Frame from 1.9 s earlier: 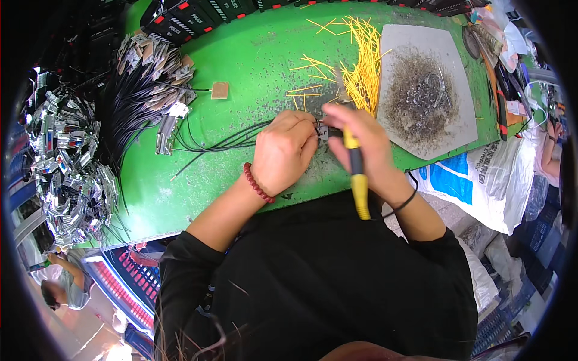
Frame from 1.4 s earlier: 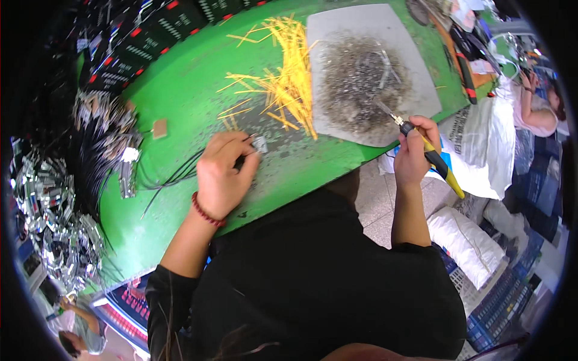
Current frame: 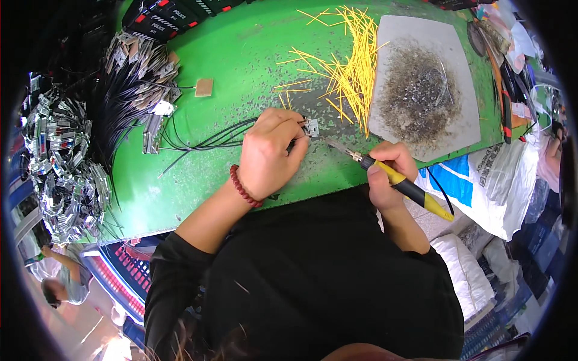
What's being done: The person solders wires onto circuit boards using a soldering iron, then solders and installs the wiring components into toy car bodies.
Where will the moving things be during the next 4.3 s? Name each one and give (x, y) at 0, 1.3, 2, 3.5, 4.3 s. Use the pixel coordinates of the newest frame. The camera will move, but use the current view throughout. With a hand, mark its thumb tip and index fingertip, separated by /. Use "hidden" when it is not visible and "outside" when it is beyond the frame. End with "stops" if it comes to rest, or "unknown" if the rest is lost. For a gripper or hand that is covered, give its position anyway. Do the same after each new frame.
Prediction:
yellow and black soldering iron: (396, 179) (393, 179) (394, 176) (352, 141) (348, 149)
left hand: (301, 138)/(299, 136) (300, 137)/(299, 133) (301, 131)/(297, 128) stops
right hand: (369, 166)/(374, 158) (365, 167)/(374, 156) (362, 163)/(369, 154) (327, 120)/(326, 97) (329, 122)/(323, 104)

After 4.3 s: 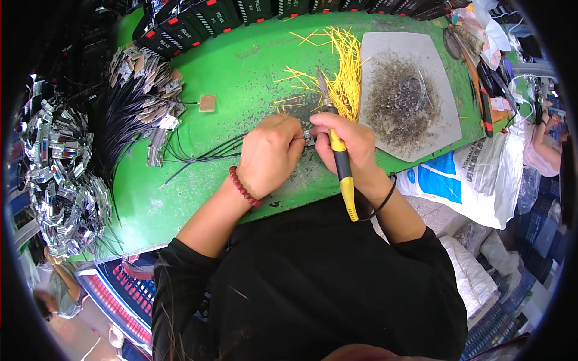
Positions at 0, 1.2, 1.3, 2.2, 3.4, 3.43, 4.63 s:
yellow and black soldering iron: (340, 155) (450, 164) (450, 163) (384, 179) stops
right hand: (321, 133)/(316, 116) (438, 142)/(438, 138) (438, 142)/(439, 138) (357, 168)/(363, 158) stops

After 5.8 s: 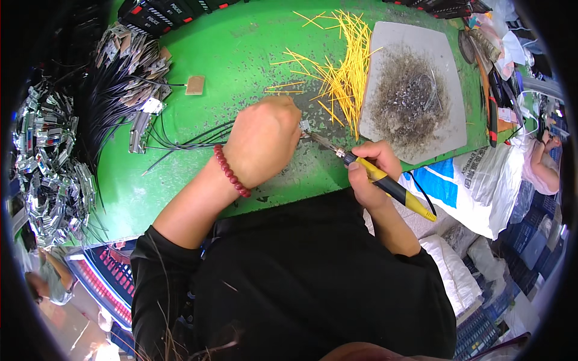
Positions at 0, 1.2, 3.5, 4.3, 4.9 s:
yellow and black soldering iron: (377, 177) (407, 168) (484, 165) (315, 150) (406, 127)
small circuit board with black wires: (303, 129) (333, 154) stops
black toy police car body: hidden hidden (431, 7) outside (284, 31)
left hand: (292, 125)/(287, 126) (195, 63)/(188, 57) (168, 101)/(166, 66) (259, 49)/outside (234, 34)/outside
right hand: (349, 165)/(357, 154) (388, 142)/(392, 123) (462, 123)/(491, 127) (300, 143)/(283, 148) (375, 88)/(389, 81)

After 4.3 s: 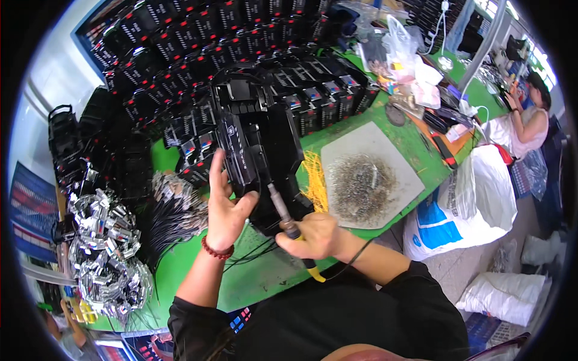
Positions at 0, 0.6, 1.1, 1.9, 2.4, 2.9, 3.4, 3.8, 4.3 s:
yellow and black soldering iron: (296, 237) (342, 207) (286, 184) (286, 185) (327, 189) (332, 225) (338, 232) (339, 238) (337, 239)
small circuit board with black wires: (295, 232) (295, 232) (295, 232) (302, 228) (306, 226) (299, 225) stops
black toy police car body: (259, 149) (271, 179) (259, 186) (257, 181) (265, 192) stops
left hand: (256, 196)/(221, 150) (244, 188)/(253, 158) (230, 228)/(217, 202) (274, 215)/(274, 204) (287, 219)/(285, 219) (298, 230)/(295, 229) stops
right hand: (289, 237)/(278, 239) (320, 195)/(319, 189) (272, 176)/(261, 170) (276, 178)/(263, 173) (306, 175)/(302, 166) (308, 222)/(309, 207) (314, 225)/(319, 211) (316, 230)/(317, 219) (314, 231)/(314, 223)

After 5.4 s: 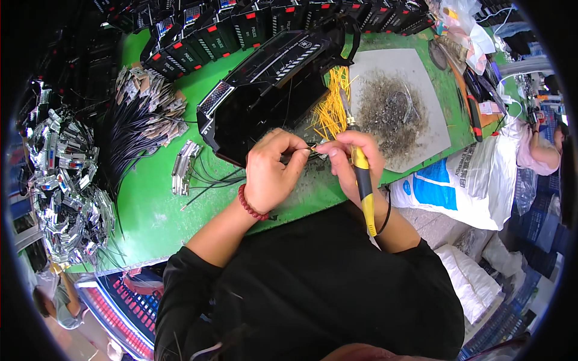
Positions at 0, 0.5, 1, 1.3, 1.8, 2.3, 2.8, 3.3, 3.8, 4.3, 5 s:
yellow and black soldering iron: (361, 169) (350, 158) (342, 155) (332, 165) (329, 167) (439, 177) (454, 166) (455, 162) (450, 166) stops
small circuit board with black wires: (320, 152) (316, 150) (318, 150) (311, 155) stops
right hand: (332, 151)/(338, 136) (317, 149)/(326, 130) (330, 155)/(320, 140) (318, 163)/(310, 144) (314, 165)/(313, 140) (433, 158)/(422, 140) (441, 143)/(441, 140) (440, 141)/(439, 138) (435, 148)/(434, 144) stops

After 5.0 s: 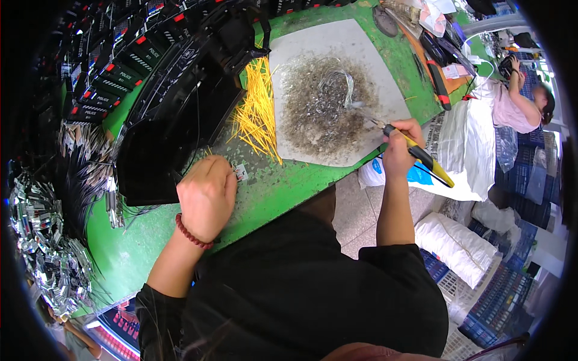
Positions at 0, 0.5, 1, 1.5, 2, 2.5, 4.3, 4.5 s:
yellow and black soldering iron: (414, 149) (333, 180) (321, 188) (321, 188) (322, 187) (320, 186) (281, 191) (313, 184)
right hand: (392, 129)/(392, 125) (301, 178)/(305, 164) (290, 184)/(296, 171) (289, 184)/(295, 173) (293, 183)/(297, 172) (289, 183)/(292, 171) (255, 180)/(250, 169) (282, 175)/(284, 142)

